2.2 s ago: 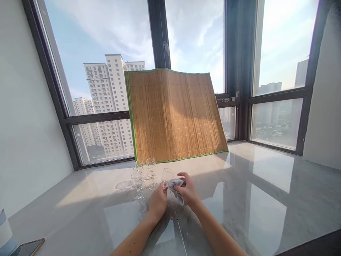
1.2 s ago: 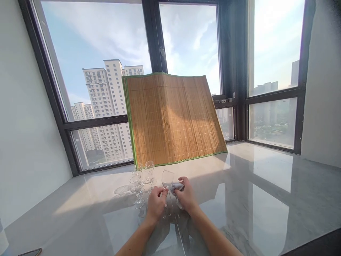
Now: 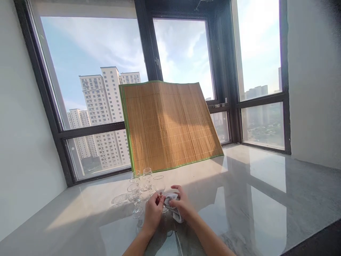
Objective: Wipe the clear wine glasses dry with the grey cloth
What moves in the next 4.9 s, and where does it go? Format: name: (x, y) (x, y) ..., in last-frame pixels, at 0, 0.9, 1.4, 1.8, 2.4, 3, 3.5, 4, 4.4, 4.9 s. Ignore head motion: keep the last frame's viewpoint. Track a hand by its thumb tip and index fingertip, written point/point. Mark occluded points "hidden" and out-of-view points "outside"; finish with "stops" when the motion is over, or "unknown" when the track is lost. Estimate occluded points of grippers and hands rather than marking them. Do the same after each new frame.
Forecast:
grey cloth: (173, 204) (174, 203) (176, 196) (176, 194) (166, 210) (171, 198) (184, 186) (182, 192) (170, 196) (181, 185)
clear wine glass: (159, 188) (151, 186) (160, 190) (165, 188) (165, 188) (172, 181) (187, 169) stops
clear wine glass: (137, 203) (137, 203) (137, 203) (137, 203) (136, 198) (155, 193) (156, 193) (163, 188) (165, 190) (173, 198)
left hand: (164, 195)/(163, 202) (161, 191)/(160, 199) (165, 197)/(163, 203) (157, 195)/(159, 195) (141, 201)/(132, 196) (157, 199)/(157, 195) (160, 199)/(158, 196) (164, 196)/(163, 191) (161, 198)/(163, 198) (167, 205)/(171, 208)
right hand: (171, 202)/(172, 188) (174, 201)/(173, 189) (177, 195)/(178, 184) (177, 197)/(177, 184) (173, 216)/(162, 199) (176, 202)/(170, 190) (187, 187)/(184, 177) (186, 195)/(183, 179) (173, 202)/(169, 184) (185, 188)/(184, 175)

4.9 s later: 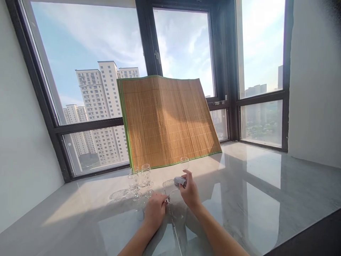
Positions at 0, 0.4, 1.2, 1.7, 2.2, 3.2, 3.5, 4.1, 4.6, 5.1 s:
grey cloth: (180, 182) (177, 194) (179, 192) (176, 187) (178, 188) (174, 189) (173, 194) (176, 188) (171, 193) (164, 208)
clear wine glass: (172, 194) (168, 192) (169, 192) (168, 191) (168, 191) (159, 181) (152, 183) (159, 188) (164, 181) (164, 182)
left hand: (165, 202)/(169, 204) (159, 201)/(164, 202) (161, 200)/(165, 200) (161, 197)/(165, 199) (166, 195)/(166, 202) (164, 191)/(163, 200) (162, 190)/(161, 198) (164, 195)/(164, 197) (149, 190)/(150, 189) (145, 191)/(143, 187)
right hand: (183, 185)/(183, 172) (178, 197)/(175, 182) (178, 188)/(182, 178) (174, 190)/(175, 178) (177, 184)/(179, 177) (173, 189)/(177, 180) (173, 197)/(173, 187) (177, 187)/(176, 177) (172, 198)/(169, 187) (171, 213)/(160, 199)

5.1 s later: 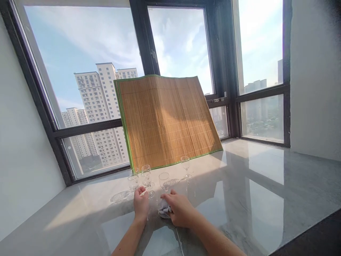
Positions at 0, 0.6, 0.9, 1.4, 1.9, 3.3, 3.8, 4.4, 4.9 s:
grey cloth: (165, 209) (168, 203) (175, 193) (184, 187) (184, 185) (184, 186) (175, 189) (171, 191) (181, 183)
clear wine glass: (165, 183) (168, 180) (179, 174) (191, 171) stops
clear wine glass: (144, 181) (147, 182) (148, 182) (148, 181) (149, 181) (149, 181) (160, 180) (167, 190) (170, 188)
left hand: (146, 192)/(143, 188) (155, 191)/(153, 189) (156, 191)/(154, 190) (155, 192)/(154, 191) (156, 193)/(155, 192) (157, 193)/(155, 192) (158, 191)/(159, 188) (159, 199)/(161, 202) (161, 196)/(163, 198)
right hand: (172, 214)/(161, 200) (173, 206)/(168, 195) (180, 197)/(178, 188) (190, 191)/(188, 182) (190, 189)/(188, 181) (190, 189)/(187, 184) (178, 193)/(176, 179) (177, 197)/(169, 183) (183, 188)/(181, 175)

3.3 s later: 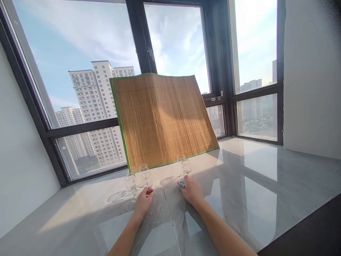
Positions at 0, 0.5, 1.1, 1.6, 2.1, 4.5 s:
grey cloth: (182, 184) (173, 187) (168, 190) (178, 181) (176, 186) (164, 199)
clear wine glass: (147, 181) (157, 180) (164, 189) (167, 187) (168, 191) hidden
left hand: (154, 192)/(153, 192) (156, 191)/(157, 187) (157, 198)/(159, 201) (159, 195)/(160, 197) (161, 198)/(163, 199) unknown
right hand: (188, 188)/(184, 182) (176, 191)/(173, 177) (175, 196)/(166, 182) (181, 186)/(178, 174) (174, 190)/(174, 179) (168, 206)/(160, 191)

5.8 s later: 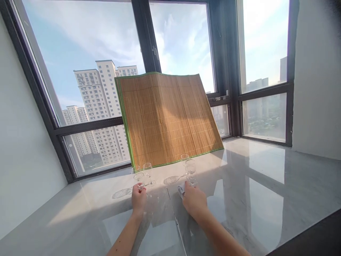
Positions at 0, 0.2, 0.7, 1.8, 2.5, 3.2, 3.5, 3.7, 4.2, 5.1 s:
grey cloth: (181, 191) (184, 189) (184, 188) (182, 191) (188, 187) (174, 196) (171, 193) (178, 186) (180, 187) (177, 196)
clear wine glass: (189, 177) (194, 174) (194, 174) (197, 175) stops
clear wine glass: (139, 180) (139, 180) (140, 179) (142, 180) (142, 180) (161, 180) (168, 189) (173, 192) (171, 191) (170, 198)
left hand: (144, 188)/(142, 184) (144, 188)/(142, 184) (145, 188)/(144, 184) (146, 188)/(145, 184) (147, 188)/(145, 184) (159, 189)/(159, 184) (166, 197)/(167, 199) (168, 198)/(168, 198) (164, 196)/(164, 198) (171, 206)/(162, 207)
right hand: (188, 194)/(185, 184) (192, 192)/(189, 183) (190, 190)/(189, 183) (188, 195)/(184, 184) (194, 190)/(192, 185) (183, 200)/(174, 185) (181, 199)/(171, 182) (188, 191)/(180, 175) (182, 193)/(180, 179) (178, 192)/(175, 183)

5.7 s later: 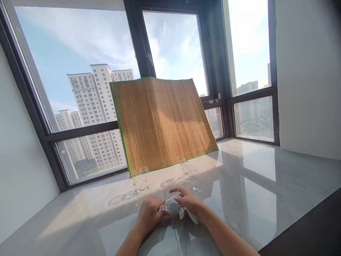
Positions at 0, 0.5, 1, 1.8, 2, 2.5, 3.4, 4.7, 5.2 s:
grey cloth: (177, 206) (176, 202) (179, 200) (172, 212) (173, 210) (184, 217) (184, 217) (174, 215) (151, 198)
clear wine glass: (170, 205) (171, 201) (170, 199) (146, 189) (147, 189) (159, 190) (166, 171) (170, 170) (170, 170)
left hand: (171, 211)/(163, 212) (167, 205)/(166, 212) (167, 206)/(166, 213) (157, 190)/(159, 193) (161, 192)/(161, 197) (164, 197)/(163, 205) (151, 194)/(153, 193) (147, 190)/(145, 186) (144, 188)/(141, 185)
right hand: (174, 200)/(169, 193) (175, 194)/(172, 184) (175, 189)/(173, 179) (172, 202)/(170, 187) (173, 201)/(170, 187) (169, 200)/(173, 177) (167, 173)/(167, 160) (178, 210)/(169, 190) (152, 195)/(152, 177)

